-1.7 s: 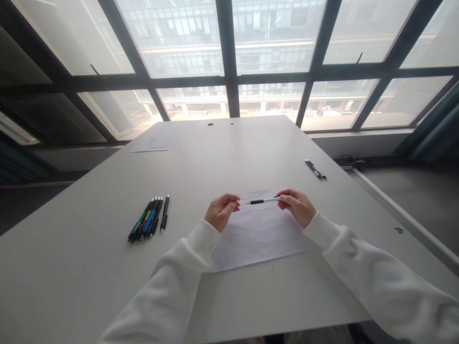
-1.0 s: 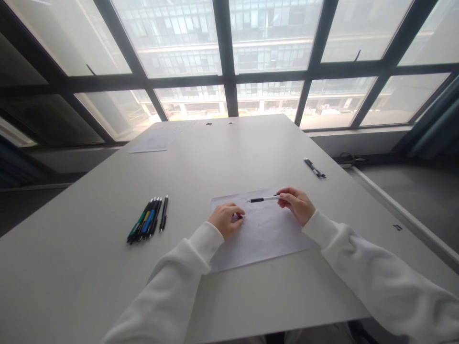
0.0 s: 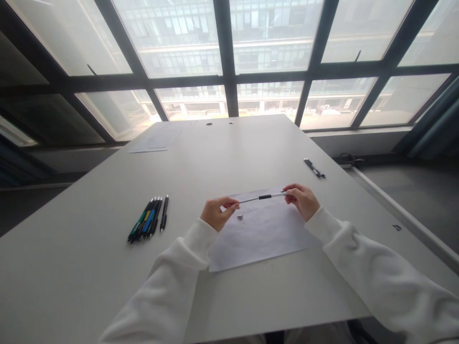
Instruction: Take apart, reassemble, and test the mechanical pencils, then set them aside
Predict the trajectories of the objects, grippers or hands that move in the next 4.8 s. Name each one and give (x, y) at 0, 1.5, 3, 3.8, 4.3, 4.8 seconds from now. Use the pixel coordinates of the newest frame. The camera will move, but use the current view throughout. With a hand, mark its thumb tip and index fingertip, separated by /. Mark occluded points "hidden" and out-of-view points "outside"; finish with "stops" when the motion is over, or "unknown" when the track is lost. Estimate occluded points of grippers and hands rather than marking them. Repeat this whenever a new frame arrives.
thin pen refill: (250, 201) (255, 209) (271, 209) stops
left hand: (239, 206)/(240, 205) (245, 210)/(246, 211) (246, 221)/(249, 215) (238, 220)/(240, 209) (239, 210)/(240, 203) (247, 198)/(248, 197)
right hand: (288, 191)/(285, 191) (267, 212)/(263, 212) (274, 210)/(270, 210) (277, 208)/(275, 206) (279, 201)/(279, 202) (275, 210)/(272, 209)

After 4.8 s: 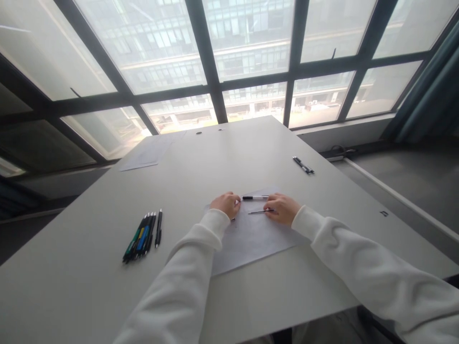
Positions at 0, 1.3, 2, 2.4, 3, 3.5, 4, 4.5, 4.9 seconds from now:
thin pen refill: (261, 212) (257, 209) (257, 210) (259, 208) (254, 212) (252, 212) stops
small metal pen tip cone: (231, 223) (231, 223) (231, 223) (231, 222) (237, 215) (238, 215) hidden hidden hidden
left hand: (239, 203)/(241, 202) (235, 216)/(238, 214) (238, 223)/(239, 210) (234, 223)/(236, 222) (237, 218)/(240, 215) (240, 219)/(243, 216) stops
right hand: (267, 213)/(265, 212) (264, 209)/(262, 210) (262, 210)/(261, 212) (265, 208)/(263, 210) (262, 211)/(260, 213) (260, 212)/(259, 213) (260, 213)/(258, 214) (259, 213)/(257, 215) (257, 215)/(255, 214)

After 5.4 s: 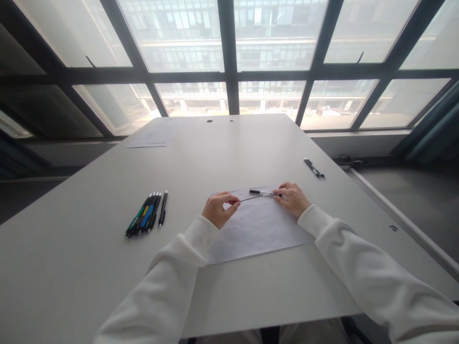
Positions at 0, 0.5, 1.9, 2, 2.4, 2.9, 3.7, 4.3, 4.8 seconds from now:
white pen with black grip: (265, 193) (275, 188) (263, 199) (261, 200) (261, 199) (259, 198) (257, 199) (259, 201) (259, 202)
thin pen refill: (250, 198) (241, 196) (244, 204) hidden hidden hidden hidden hidden hidden
right hand: (276, 197)/(274, 193) (290, 186)/(286, 186) (278, 195)/(274, 196) (277, 196)/(273, 196) (276, 195)/(272, 195) (276, 197)/(272, 195) (274, 198)/(271, 198) (269, 205)/(271, 201) (272, 199)/(273, 206)

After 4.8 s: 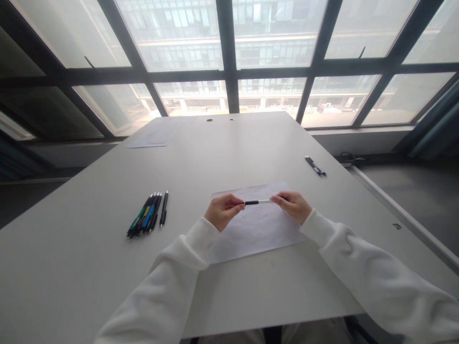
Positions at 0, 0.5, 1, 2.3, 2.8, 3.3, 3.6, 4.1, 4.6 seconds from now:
right hand: (273, 199)/(274, 205) (275, 198)/(271, 197) (276, 196)/(275, 207) (278, 193)/(276, 203) (279, 191)/(279, 204) (278, 195)/(276, 201) (278, 195)/(274, 188) (278, 194)/(277, 203) (277, 198)/(274, 197)

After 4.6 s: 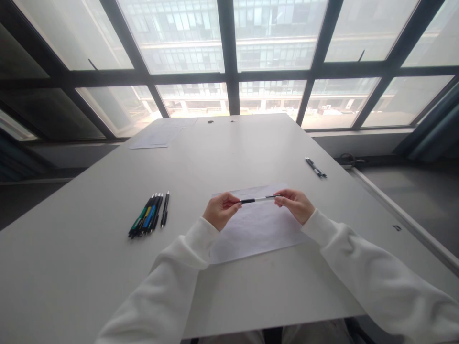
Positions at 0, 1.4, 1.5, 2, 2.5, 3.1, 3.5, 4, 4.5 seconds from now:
white pen with black grip: (258, 199) (260, 198) (261, 198) (269, 198) (290, 203) (283, 209) (297, 197) (276, 206) (264, 197)
small metal pen tip cone: hidden hidden hidden hidden (267, 212) (265, 217) (274, 197) hidden hidden
left hand: (242, 206)/(240, 204) (244, 207)/(241, 207) (244, 208)/(242, 207) (250, 210)/(248, 209) (246, 231)/(244, 206) (247, 232)/(244, 207) (245, 233)/(244, 207) (254, 215)/(257, 212) (245, 206)/(246, 205)
right hand: (277, 199)/(275, 198) (285, 189)/(276, 190) (284, 190)/(276, 191) (284, 193)/(271, 192) (271, 206)/(274, 207) (269, 211)/(273, 217) (281, 192)/(281, 197) (272, 205)/(264, 206) (286, 187)/(274, 190)

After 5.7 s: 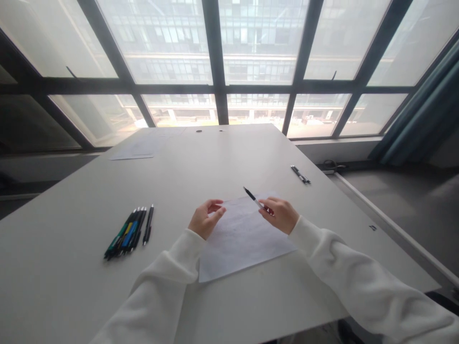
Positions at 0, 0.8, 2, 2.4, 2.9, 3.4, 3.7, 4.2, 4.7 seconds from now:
white pen with black grip: (259, 203) (295, 170) (295, 172) (295, 172) (294, 177) stops
black mechanical pencil: (148, 225) (148, 225) (148, 225) (148, 225) (148, 225) (158, 222) (164, 221) (173, 219) (239, 217)
left hand: (226, 209)/(224, 204) (224, 209)/(223, 212) (222, 208)/(222, 212) (222, 208)/(222, 212) (193, 206)/(194, 207) (156, 217)/(157, 207) (156, 217)/(156, 207) (174, 207)/(173, 197) (232, 211)/(224, 205)
right hand: (262, 210)/(258, 204) (295, 175)/(296, 174) (296, 174)/(297, 176) (295, 174)/(298, 175) (292, 179)/(293, 176) (272, 213)/(267, 209) (273, 212)/(268, 209) (273, 211)/(268, 209) (255, 228)/(250, 217)

